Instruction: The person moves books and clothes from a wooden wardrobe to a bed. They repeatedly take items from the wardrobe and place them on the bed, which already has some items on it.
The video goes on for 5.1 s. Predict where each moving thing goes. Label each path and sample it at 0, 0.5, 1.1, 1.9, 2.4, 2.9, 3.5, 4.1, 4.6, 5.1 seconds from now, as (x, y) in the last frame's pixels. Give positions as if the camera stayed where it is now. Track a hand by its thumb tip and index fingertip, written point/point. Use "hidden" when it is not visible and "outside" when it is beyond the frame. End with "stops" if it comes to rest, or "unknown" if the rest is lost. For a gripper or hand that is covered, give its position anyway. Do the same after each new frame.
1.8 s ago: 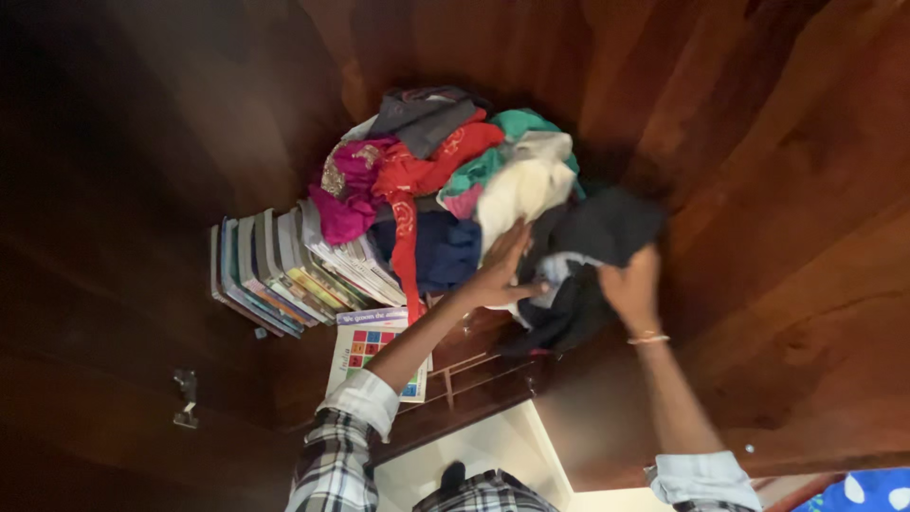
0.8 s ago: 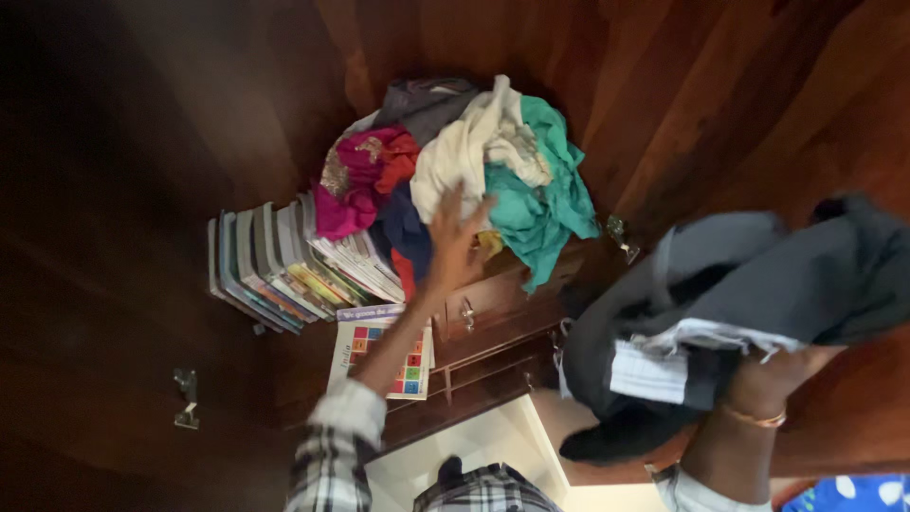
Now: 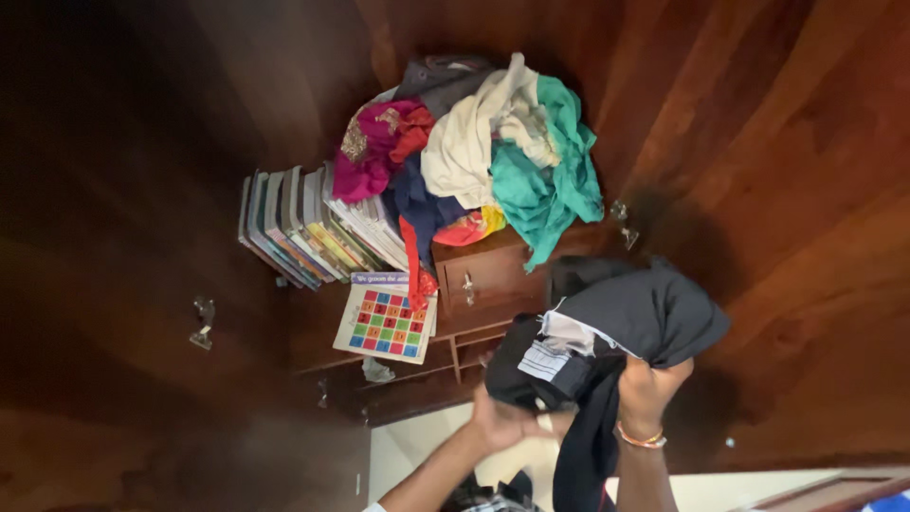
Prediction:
black garment with red trim: (609, 338) (618, 378) (635, 483) outside outside outside outside outside outside outside
left hand: (500, 358)/(550, 363) (496, 416)/(514, 384) outside unknown
right hand: (630, 331)/(641, 313) (639, 434)/(659, 409) outside outside unknown

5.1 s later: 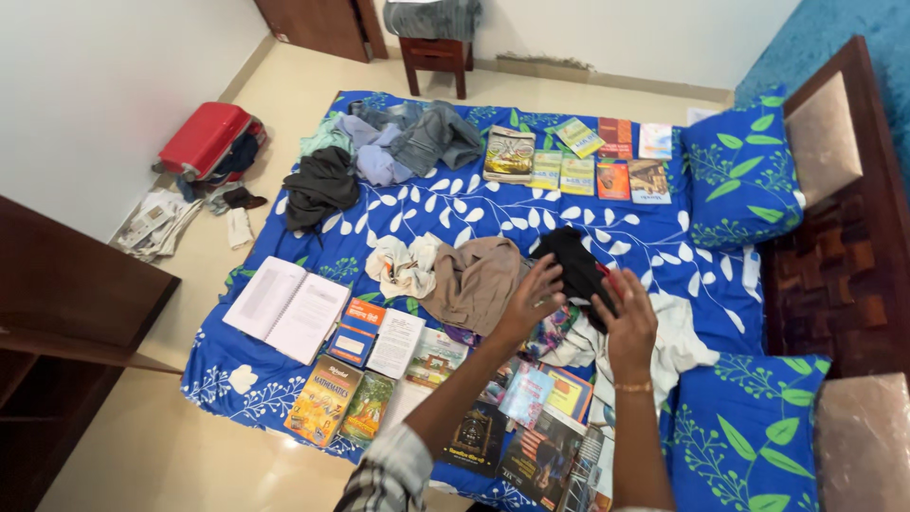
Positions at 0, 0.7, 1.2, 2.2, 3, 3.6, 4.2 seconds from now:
left hand: (561, 297)/(551, 255) (224, 404)/(270, 351) outside outside outside outside outside
right hand: (634, 292)/(627, 271) (437, 350)/(414, 324) (182, 400)/(158, 385) outside outside outside outside

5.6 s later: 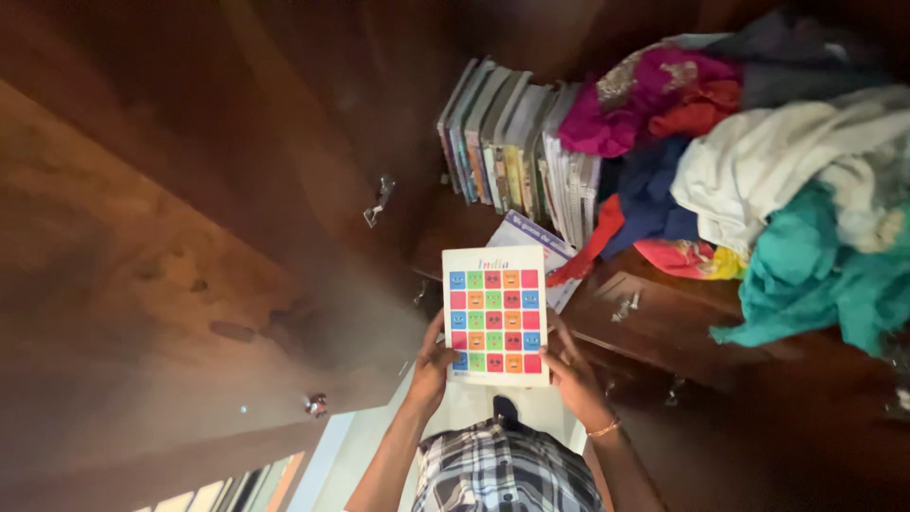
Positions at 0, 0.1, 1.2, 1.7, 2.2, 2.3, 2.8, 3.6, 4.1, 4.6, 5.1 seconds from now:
India notebook with colorful squares: (495, 316) (496, 324) (475, 418) (455, 478) outside outside outside outside outside hidden hidden
left hand: (457, 358)/(448, 310) (454, 359)/(448, 311) (430, 443)/(436, 381) outside/(412, 439) outside outside outside outside outside outside outside
right hand: (543, 352)/(547, 314) (533, 358)/(542, 319) (481, 494)/(528, 437) outside/(511, 492) outside outside outside outside outside outside outside

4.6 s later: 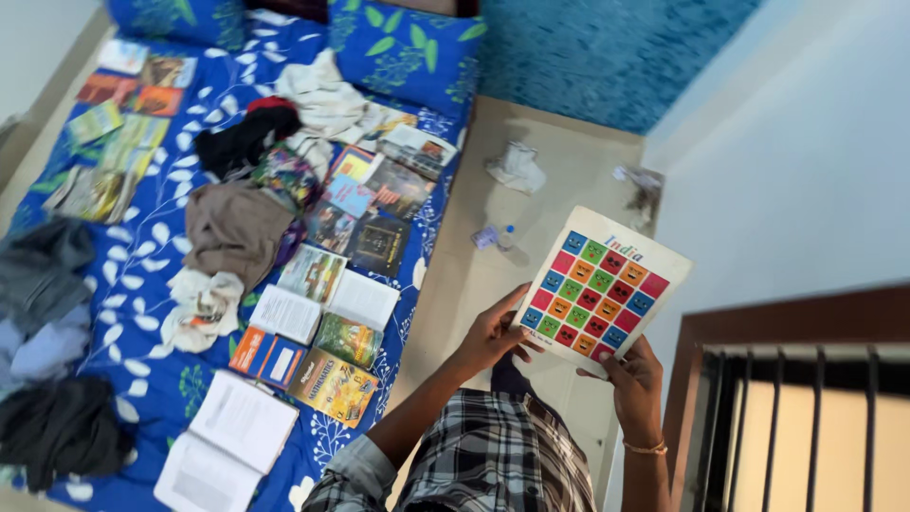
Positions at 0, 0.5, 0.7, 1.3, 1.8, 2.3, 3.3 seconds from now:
India notebook with colorful squares: (597, 292) (593, 190) (575, 164) (446, 117) (363, 117) (342, 135) (326, 107)
left hand: (524, 329)/(524, 283) (533, 250)/(526, 210) (522, 232)/(511, 194) (426, 192)/(408, 163) (360, 178)/(347, 158) (341, 180)/(329, 165) (382, 145)/(380, 135)
right hand: (605, 353)/(612, 323) (606, 258)/(605, 232) (593, 228)/(590, 206) (489, 173)/(477, 144) (402, 154)/(398, 146) (379, 164)/(378, 162) (429, 141)/(429, 137)

